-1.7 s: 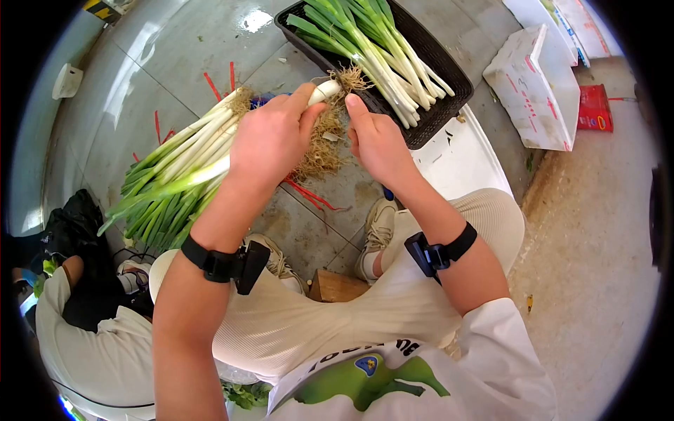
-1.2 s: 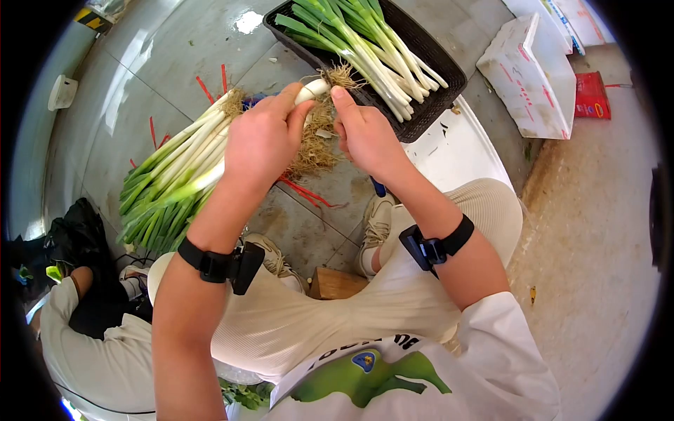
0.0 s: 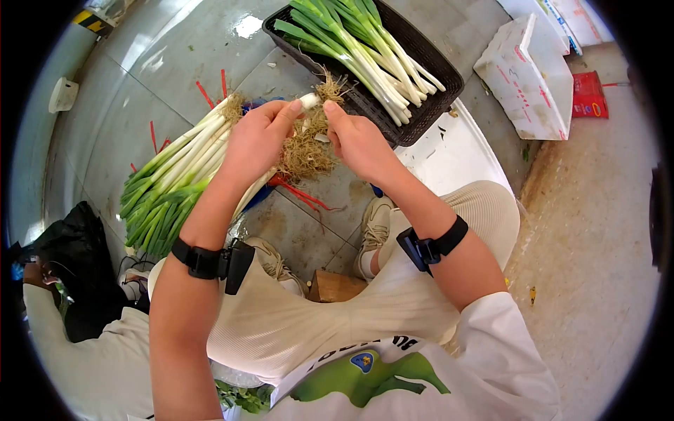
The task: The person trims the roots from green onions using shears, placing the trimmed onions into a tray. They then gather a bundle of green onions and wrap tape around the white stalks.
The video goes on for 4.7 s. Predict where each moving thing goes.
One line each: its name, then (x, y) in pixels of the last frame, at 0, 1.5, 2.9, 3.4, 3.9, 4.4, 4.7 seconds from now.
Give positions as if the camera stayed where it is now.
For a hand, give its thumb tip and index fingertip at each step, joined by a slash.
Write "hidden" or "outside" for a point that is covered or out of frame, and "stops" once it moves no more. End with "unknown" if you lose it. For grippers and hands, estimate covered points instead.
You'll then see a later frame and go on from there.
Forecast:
green onion with a thick white stalk: (240, 156) (240, 143) (262, 142) (257, 141) (264, 146) (263, 140) (263, 135)
blue-handled knife: (353, 142) (350, 123) (338, 113) (426, 85) (445, 84) (379, 93) (376, 95)
left hand: (297, 102)/(295, 117) (293, 96)/(283, 102) (308, 121)/(303, 99) (307, 113)/(280, 100) (314, 128)/(301, 118) (314, 114)/(308, 113) (312, 112)/(294, 97)
right hand: (328, 102)/(335, 142) (339, 91)/(340, 132) (305, 124)/(311, 124) (390, 67)/(395, 76) (421, 61)/(423, 70) (357, 102)/(370, 70) (342, 104)/(347, 76)

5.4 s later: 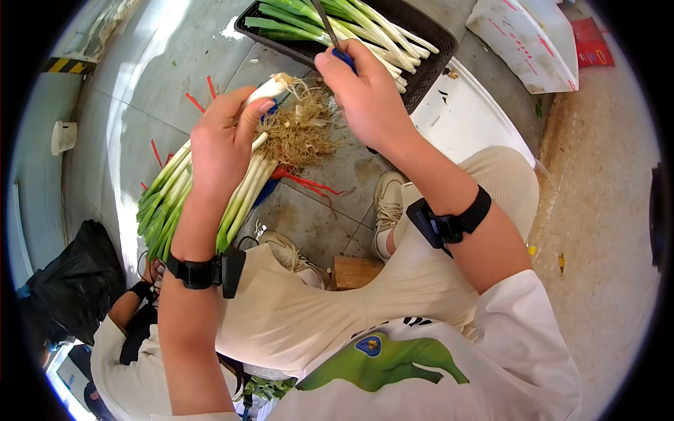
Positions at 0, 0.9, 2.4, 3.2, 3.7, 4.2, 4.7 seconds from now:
green onion with a thick white stalk: (227, 132) (214, 124) (218, 139) (220, 139) stops
blue-handled knife: (343, 60) (326, 70) (308, 88) stops
left hand: (267, 98)/(254, 91) (248, 88)/(227, 82) (264, 88)/(259, 86) (271, 92)/(257, 94) stops
right hand: (317, 58)/(325, 68) (321, 64)/(323, 94) (294, 88)/(315, 103) stops

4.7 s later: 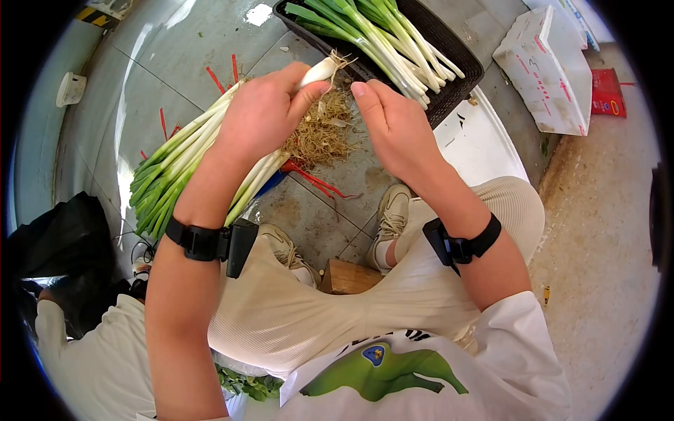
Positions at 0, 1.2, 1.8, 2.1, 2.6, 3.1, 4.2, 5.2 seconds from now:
green onion with a thick white stalk: (260, 120) (246, 127) (257, 131) (257, 143) (261, 152) (266, 149) (247, 133) (255, 138)
blue-handled knife: (364, 86) (360, 90) (359, 99) (371, 94) (397, 93) (411, 101) (405, 106) (557, 142)
left hand: (326, 84)/(303, 84) (321, 91)/(298, 87) (317, 100)/(291, 98) (312, 114)/(293, 112) (319, 133)/(301, 123) (333, 135)/(325, 118) (312, 116)/(360, 85) (287, 141)/(283, 125)
right hand: (356, 84)/(366, 108) (352, 82)/(360, 111) (348, 88)/(357, 111) (349, 97)/(351, 101) (351, 107)/(362, 112) (359, 122)/(366, 121) (367, 105)/(374, 119) (549, 84)/(536, 91)

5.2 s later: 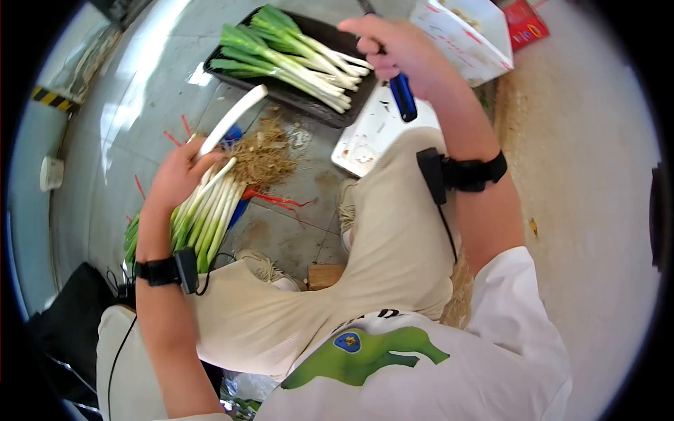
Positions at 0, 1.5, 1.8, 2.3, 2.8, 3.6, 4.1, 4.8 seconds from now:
green onion with a thick white stalk: (196, 160) (162, 179) (167, 185) (189, 198) (192, 209) (194, 189) (215, 163) (210, 155)
green onion with a slightly bent stalk: hidden (189, 208) (189, 208) (191, 205) (193, 203) (194, 188) (215, 163) (223, 169)
blue-handled knife: (390, 58) (442, 212) hidden hidden hidden hidden hidden hidden
left hand: (216, 155)/(214, 147) (197, 159)/(189, 156) (200, 166)/(193, 164) (212, 184)/(207, 171) (210, 203)/(201, 178) (206, 187)/(198, 173) (234, 163)/(229, 149) (229, 151)/(218, 147)
right hand: (351, 25)/(349, 36) (445, 200)/(451, 198) (448, 178)/(451, 182) (332, 103)/(334, 110) (329, 129)/(328, 133) (320, 128)/(319, 130) (274, 130)/(274, 131) (280, 136)/(277, 130)

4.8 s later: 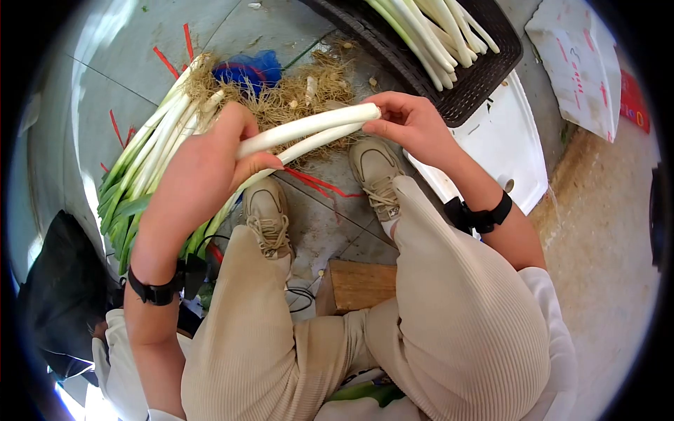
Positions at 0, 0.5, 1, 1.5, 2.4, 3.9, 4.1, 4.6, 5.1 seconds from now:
green onion with a thick white stalk: (226, 156) (270, 142) (273, 154) (267, 166) (267, 177) (262, 83) (227, 74) (221, 69) (242, 33)
green onion with a slightly bent stalk: (251, 179) (271, 174) (271, 174) (272, 173) (273, 185) (259, 61) (239, 57) (235, 60) (258, 27)
left hand: (269, 156)/(244, 135) (297, 140)/(289, 130) (296, 140)/(293, 136) (311, 162)/(305, 131) (313, 180)/(307, 141) (216, 81)/(215, 44) (223, 80)/(231, 81) (237, 40)/(245, 48) (273, 21)/(282, 23)
right hand: (367, 125)/(360, 107) (375, 137)/(364, 115) (373, 128)/(368, 107) (371, 126)/(371, 108) (366, 135)/(358, 107) (262, 106)/(280, 103) (232, 108)/(244, 106) (234, 118)/(246, 113) (285, 29)/(307, 16)

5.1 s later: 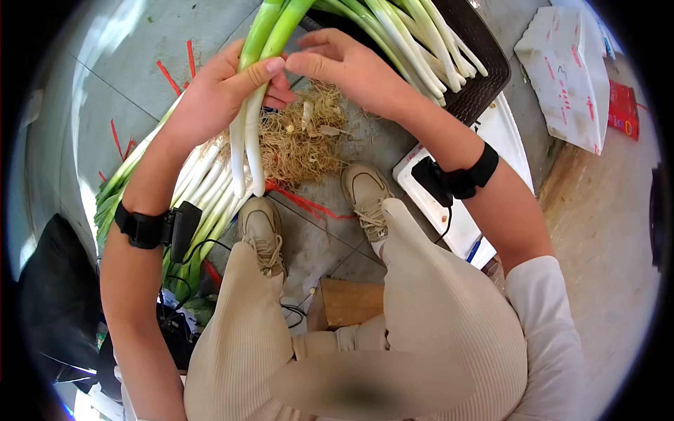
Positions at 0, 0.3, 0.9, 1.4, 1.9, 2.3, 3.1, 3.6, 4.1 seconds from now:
green onion with a thick white stalk: (249, 63) (298, 63) (343, 51) (356, 55) (365, 52) (367, 51) (303, 82) (274, 99) (260, 104)
green onion with a slightly bent stalk: (265, 61) (316, 69) (354, 64) (366, 66) (376, 64) (375, 63) (312, 88) (285, 106) (272, 112)
left hand: (278, 55)/(286, 55) (316, 79)/(323, 80) (283, 151)/(285, 137) (291, 158)/(278, 162) (279, 144)/(276, 104) (282, 153)/(280, 134) (334, 85)/(301, 69) (296, 113)/(263, 110) (280, 123)/(267, 115)
right hand: (289, 63)/(307, 46) (331, 9)/(299, 25) (399, 8)/(384, 18) (408, 10)/(385, 26) (425, 8)/(388, 16) (432, 13)/(383, 15) (375, 8)/(354, 34) (332, 29)/(310, 56) (286, 53)/(265, 66)

